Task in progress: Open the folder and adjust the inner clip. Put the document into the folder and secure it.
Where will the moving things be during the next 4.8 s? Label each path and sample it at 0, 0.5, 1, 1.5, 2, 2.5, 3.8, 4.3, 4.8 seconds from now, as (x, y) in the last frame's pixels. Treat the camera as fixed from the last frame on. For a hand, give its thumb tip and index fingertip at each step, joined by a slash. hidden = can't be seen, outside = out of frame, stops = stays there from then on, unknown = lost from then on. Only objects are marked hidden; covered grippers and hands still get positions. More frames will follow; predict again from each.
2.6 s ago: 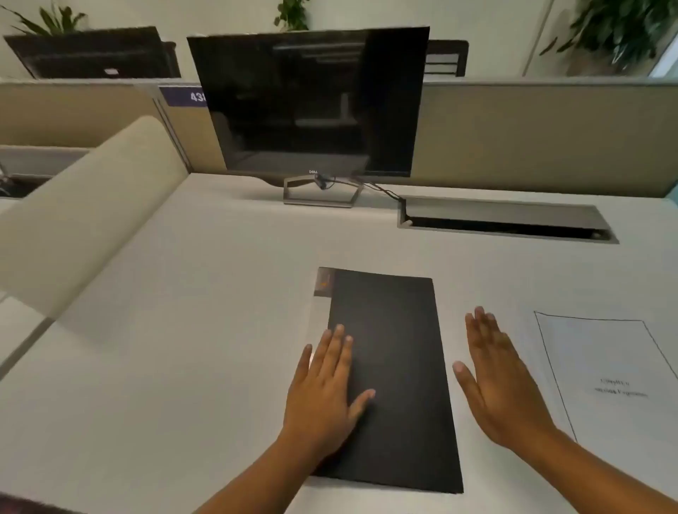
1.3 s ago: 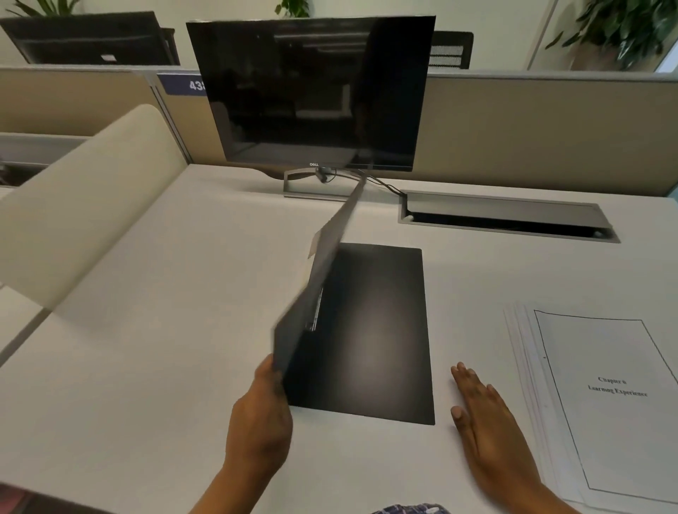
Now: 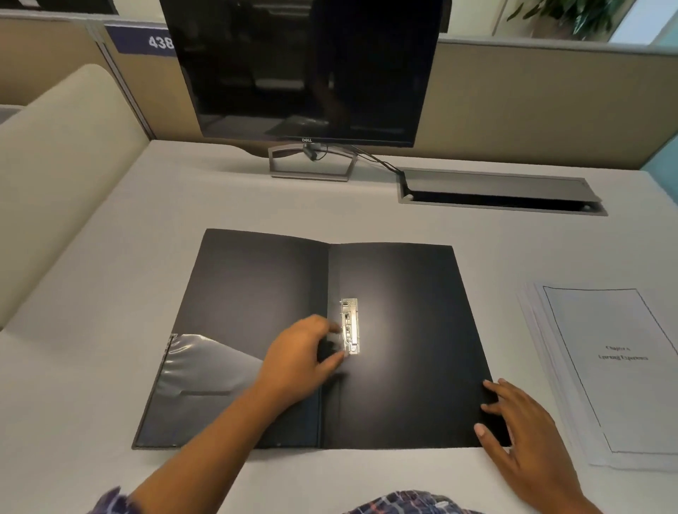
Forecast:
left hand: (346, 352)/(340, 329) (355, 344)/(347, 290) (357, 348)/(343, 286) (351, 314)/(350, 297) (343, 302)/(355, 313) (344, 302)/(346, 287) (524, 363)/(499, 334) (588, 377)/(535, 354) (584, 368)/(548, 363)
right hand: (475, 421)/(477, 412) (472, 415)/(479, 381) (471, 412)/(479, 382) (471, 410)/(480, 381) (472, 409)/(479, 381) (471, 410)/(480, 382) (590, 391)/(603, 356) outside (672, 401)/outside

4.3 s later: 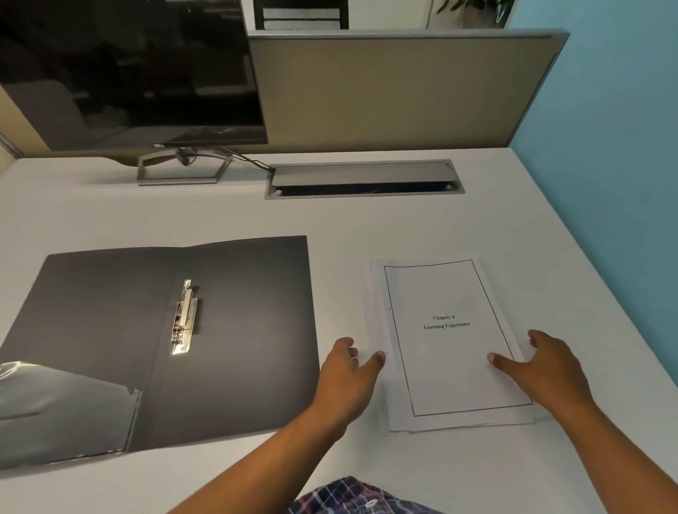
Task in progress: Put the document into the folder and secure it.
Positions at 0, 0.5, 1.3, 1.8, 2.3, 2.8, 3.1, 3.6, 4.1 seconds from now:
stack of white printed papers: (449, 335) (436, 334) (408, 335) (323, 293) (241, 273) (241, 284) (246, 285) (249, 281) (257, 304)
left hand: (380, 347)/(351, 332) (387, 340)/(369, 339) (348, 347)/(364, 340) (258, 319)/(261, 308) (158, 291)/(157, 266) (138, 290)/(128, 246) (148, 275)/(147, 249) (166, 285)/(176, 282) (197, 303)/(201, 301)
right hand: (488, 357)/(530, 334) (477, 360)/(503, 336) (455, 348)/(446, 345) (349, 324)/(348, 301) (231, 282)/(239, 257) (242, 305)/(253, 270) (254, 300)/(267, 271) (260, 295)/(265, 280) (279, 299)/(272, 290)

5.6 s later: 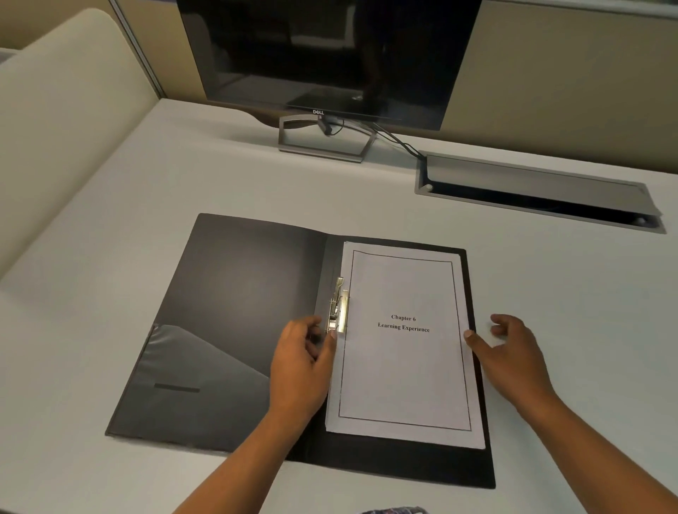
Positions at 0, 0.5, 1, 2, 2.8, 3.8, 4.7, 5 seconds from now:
left hand: (331, 332)/(322, 319) (366, 449)/(368, 374) (359, 434)/(361, 367) (464, 446)/(472, 401) (466, 439)/(476, 388) (330, 260)/(330, 290) (330, 330)/(307, 353) (336, 347)/(294, 362)
right hand: (467, 332)/(489, 316) (407, 251)/(391, 240) (382, 252)/(362, 241) (456, 264)/(447, 247) (455, 291)/(462, 269) (465, 343)/(473, 320) (464, 350)/(471, 322) (465, 351)/(470, 322)

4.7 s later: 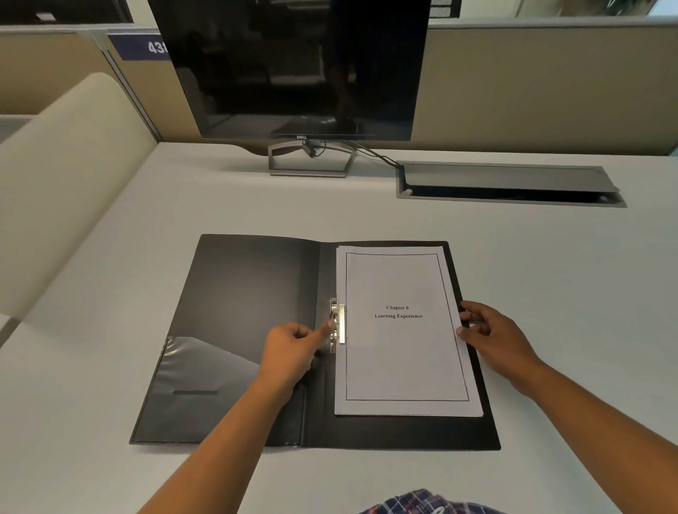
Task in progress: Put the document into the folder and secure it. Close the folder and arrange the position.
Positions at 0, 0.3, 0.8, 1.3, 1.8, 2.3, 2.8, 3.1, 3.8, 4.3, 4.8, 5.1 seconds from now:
black clip folder: (316, 337) (316, 337) (316, 337) (316, 337) (316, 337) (322, 343) (390, 323) (413, 327) (409, 335) (405, 330) (414, 316) (393, 282)
left hand: (332, 321)/(314, 347) (340, 339)/(303, 356) (341, 341)/(308, 359) (325, 345)/(308, 359) (94, 367)/(121, 369) (10, 351)/(138, 331) (319, 292)/(374, 305) (350, 320)/(363, 328) (327, 350)/(325, 361) (336, 347)/(340, 356) (343, 337)/(342, 325) (317, 315)/(316, 301)
right hand: (457, 328)/(461, 303) (458, 329)/(460, 303) (458, 329)/(461, 303) (458, 333)/(461, 309) (458, 335)/(461, 331) (443, 319)/(437, 317) (438, 327)/(417, 298) (498, 329)/(498, 291) (496, 370)/(484, 345) (484, 372)/(478, 344) (496, 332)/(480, 319) (470, 306)/(455, 283)

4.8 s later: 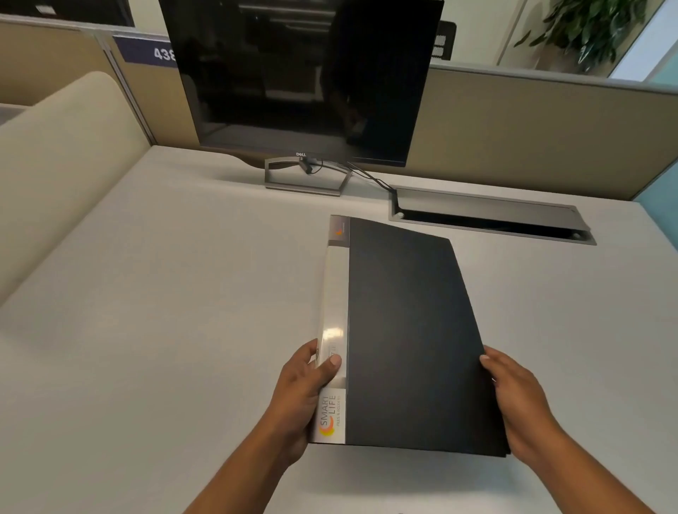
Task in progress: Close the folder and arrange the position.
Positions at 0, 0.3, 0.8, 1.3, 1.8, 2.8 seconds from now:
black clip folder: (403, 337) (385, 303) (338, 255) (314, 266) (307, 266) (292, 261)
left hand: (337, 356)/(335, 344) (312, 333)/(310, 318) (273, 286)/(269, 272) (262, 284)/(253, 278) (292, 325)/(281, 318) (288, 319)/(259, 295)
right hand: (483, 357)/(467, 344) (460, 330)/(446, 308) (400, 282)/(393, 261) (367, 282)/(360, 272) (352, 316)/(356, 296) (342, 321)/(350, 287)

